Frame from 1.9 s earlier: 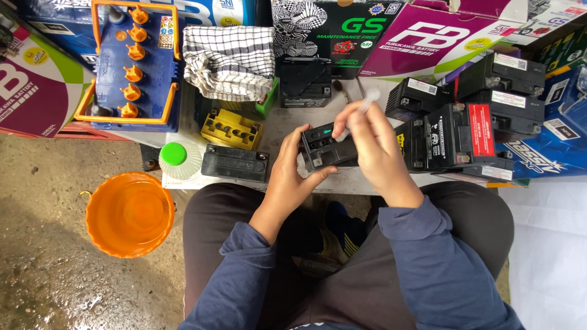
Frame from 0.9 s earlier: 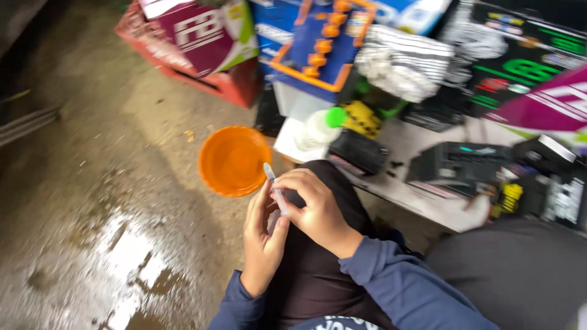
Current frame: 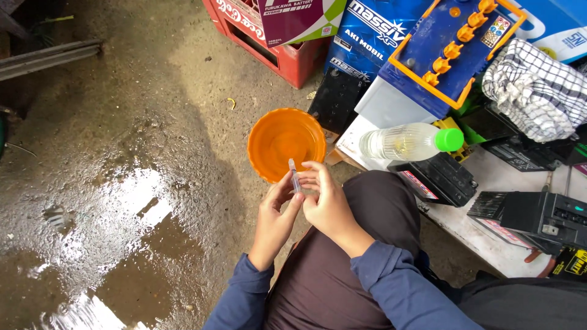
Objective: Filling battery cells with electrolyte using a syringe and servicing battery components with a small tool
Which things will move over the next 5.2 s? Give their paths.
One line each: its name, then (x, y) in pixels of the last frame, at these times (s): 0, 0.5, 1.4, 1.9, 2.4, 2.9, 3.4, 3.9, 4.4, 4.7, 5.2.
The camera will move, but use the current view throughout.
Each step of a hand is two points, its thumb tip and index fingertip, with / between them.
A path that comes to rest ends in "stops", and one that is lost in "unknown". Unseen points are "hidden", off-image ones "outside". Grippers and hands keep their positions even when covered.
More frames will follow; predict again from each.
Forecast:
clear plastic syringe: (295, 178) (293, 175) (581, 315) outside (551, 279) (534, 271) (534, 271) (534, 271) hidden hidden hidden
small black rubber cell cap: (416, 195) (416, 195) (416, 195) (416, 195) hidden hidden hidden (445, 193) (497, 198) (501, 201) (507, 199)
left hand: (302, 196)/(290, 170) (298, 190)/(291, 172) (502, 321)/(516, 297) outside (504, 257)/(514, 234) (463, 227)/(478, 203) (460, 218)/(475, 202) (526, 238)/(531, 208) outside outside (586, 242)/outside
right hand: (314, 197)/(304, 163) (313, 199)/(304, 165) (519, 314)/(546, 298) outside/(585, 315) (522, 274)/(534, 267) (503, 260)/(519, 258) (520, 281)/(535, 269) (583, 316)/(574, 293) outside outside outside

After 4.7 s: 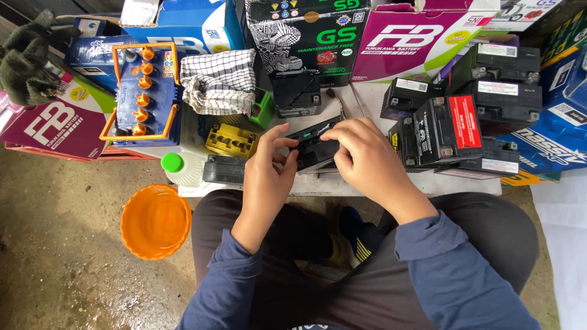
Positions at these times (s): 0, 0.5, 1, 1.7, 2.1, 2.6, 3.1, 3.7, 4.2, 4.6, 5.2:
small black rubber cell cap: hidden hidden hidden hidden hidden hidden hidden hidden hidden (293, 172) (291, 160)
left hand: (292, 154)/(286, 125) (289, 153)/(283, 122) (291, 153)/(282, 117) (291, 154)/(282, 118) (282, 154)/(286, 127) (282, 161)/(298, 143) (283, 163)/(296, 142) (291, 180)/(287, 165) (292, 176)/(287, 171) (294, 177)/(291, 174) (294, 166)/(288, 160)
right hand: (344, 144)/(324, 136) (343, 149)/(321, 141) (343, 150)/(322, 142) (337, 149)/(323, 144) (336, 148)/(322, 145) (335, 149)/(321, 144) (334, 149)/(322, 143) (302, 165)/(294, 149) (313, 159)/(312, 126) (330, 146)/(332, 121) (334, 143)/(333, 123)

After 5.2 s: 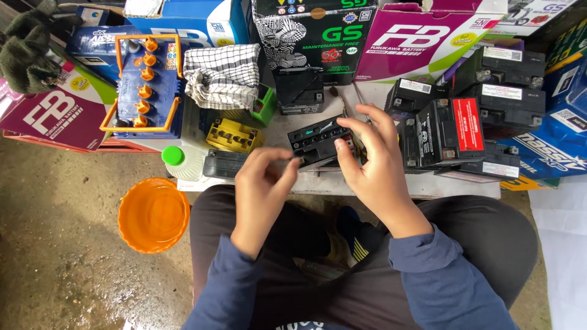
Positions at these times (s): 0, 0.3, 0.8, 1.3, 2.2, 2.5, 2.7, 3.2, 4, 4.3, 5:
small black rubber cell cap: (295, 157) (305, 140) (308, 140) hidden hidden hidden hidden (304, 144) stops
left hand: (297, 163)/(292, 157) (304, 145)/(301, 137) (297, 151)/(307, 138) (299, 153)/(310, 140) (295, 182)/(283, 155) (294, 174)/(288, 149) (292, 174)/(293, 161) (292, 174)/(283, 155) (293, 171)/(290, 160) (291, 170)/(289, 158) (279, 159)/(258, 135)
right hand: (338, 141)/(338, 121) (341, 143)/(339, 122) (342, 143)/(339, 122) (339, 144)/(335, 124) (305, 161)/(304, 145) (307, 160)/(301, 145) (306, 160)/(301, 143) (338, 143)/(337, 122) (346, 138)/(345, 119) (348, 137)/(348, 117) (341, 144)/(333, 131)

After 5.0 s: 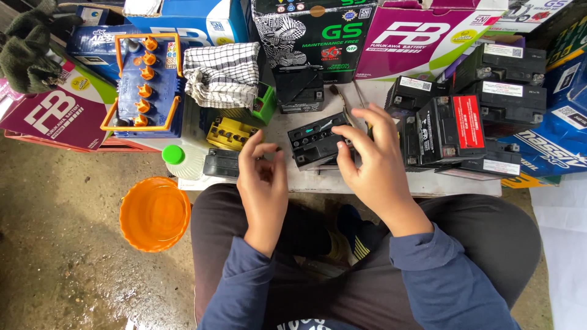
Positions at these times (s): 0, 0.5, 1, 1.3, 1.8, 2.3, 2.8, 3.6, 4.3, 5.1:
small black rubber cell cap: (278, 148) (314, 136) (316, 137) hidden hidden hidden hidden hidden hidden hidden
small black rubber cell cap: hidden hidden hidden hidden hidden hidden hidden hidden (295, 150) (328, 133)
left hand: (279, 156)/(258, 133) (309, 145)/(302, 106) (308, 150)/(300, 104) (312, 156)/(300, 116) (318, 159)/(326, 123) (317, 159)/(319, 129) (291, 184)/(287, 162) (283, 180)/(284, 160) (296, 156)/(286, 138) (324, 138)/(317, 106)
right hand: (341, 141)/(333, 128) (337, 144)/(328, 132) (331, 146)/(321, 135) (331, 145)/(321, 135) (331, 147)/(326, 137) (334, 147)/(324, 133) (331, 152)/(314, 139) (332, 152)/(315, 139) (350, 140)/(340, 119) (346, 143)/(337, 126)

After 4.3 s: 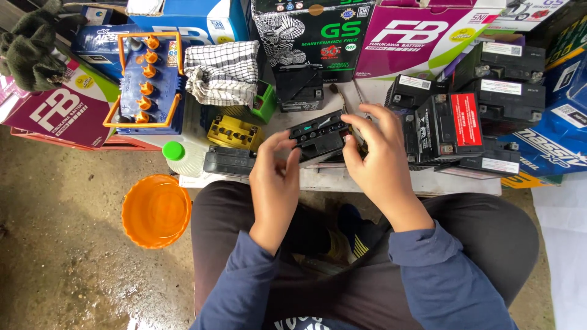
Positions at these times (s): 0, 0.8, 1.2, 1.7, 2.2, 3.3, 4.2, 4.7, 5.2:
small black rubber cell cap: (295, 146) (329, 129) (330, 129) (327, 132) hidden hidden hidden (322, 135) (322, 135)
left hand: (296, 152)/(287, 133) (325, 134)/(318, 103) (329, 133)/(323, 106) (321, 144)/(326, 108) (325, 147)/(326, 117) (295, 160)/(288, 136) (299, 170)/(298, 156) (296, 168)/(298, 158) (285, 165)/(286, 153)
right hand: (350, 137)/(341, 116) (346, 139)/(338, 122) (344, 141)/(336, 123) (344, 141)/(336, 122) (345, 141)/(333, 129) (341, 144)/(325, 131) (341, 146)/(324, 135) (347, 136)/(338, 112) (339, 142)/(323, 133)

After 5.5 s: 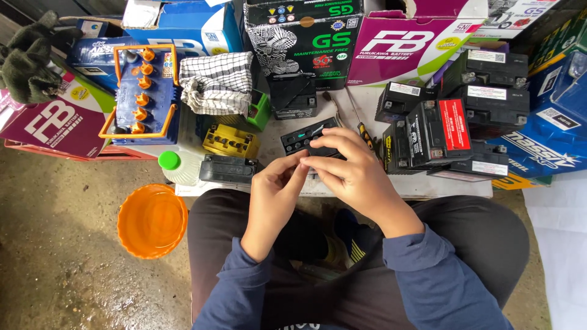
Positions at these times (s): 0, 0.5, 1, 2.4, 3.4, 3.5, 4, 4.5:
small black rubber cell cap: (304, 159) (312, 158) (327, 136) (317, 140) (324, 138) stops
left hand: (306, 169)/(305, 155) (317, 163)/(317, 146) (305, 155)/(300, 136) (304, 154)/(298, 136) (294, 148)/(292, 130) (286, 159)/(291, 143) (280, 168)/(293, 147) (281, 169)/(293, 146)
right hand: (316, 161)/(304, 160) (320, 159)/(313, 154) (334, 139)/(331, 134) (340, 153)/(321, 139) (343, 135)/(337, 129) (343, 137)/(338, 130) (340, 138)/(334, 130) (346, 147)/(330, 135)

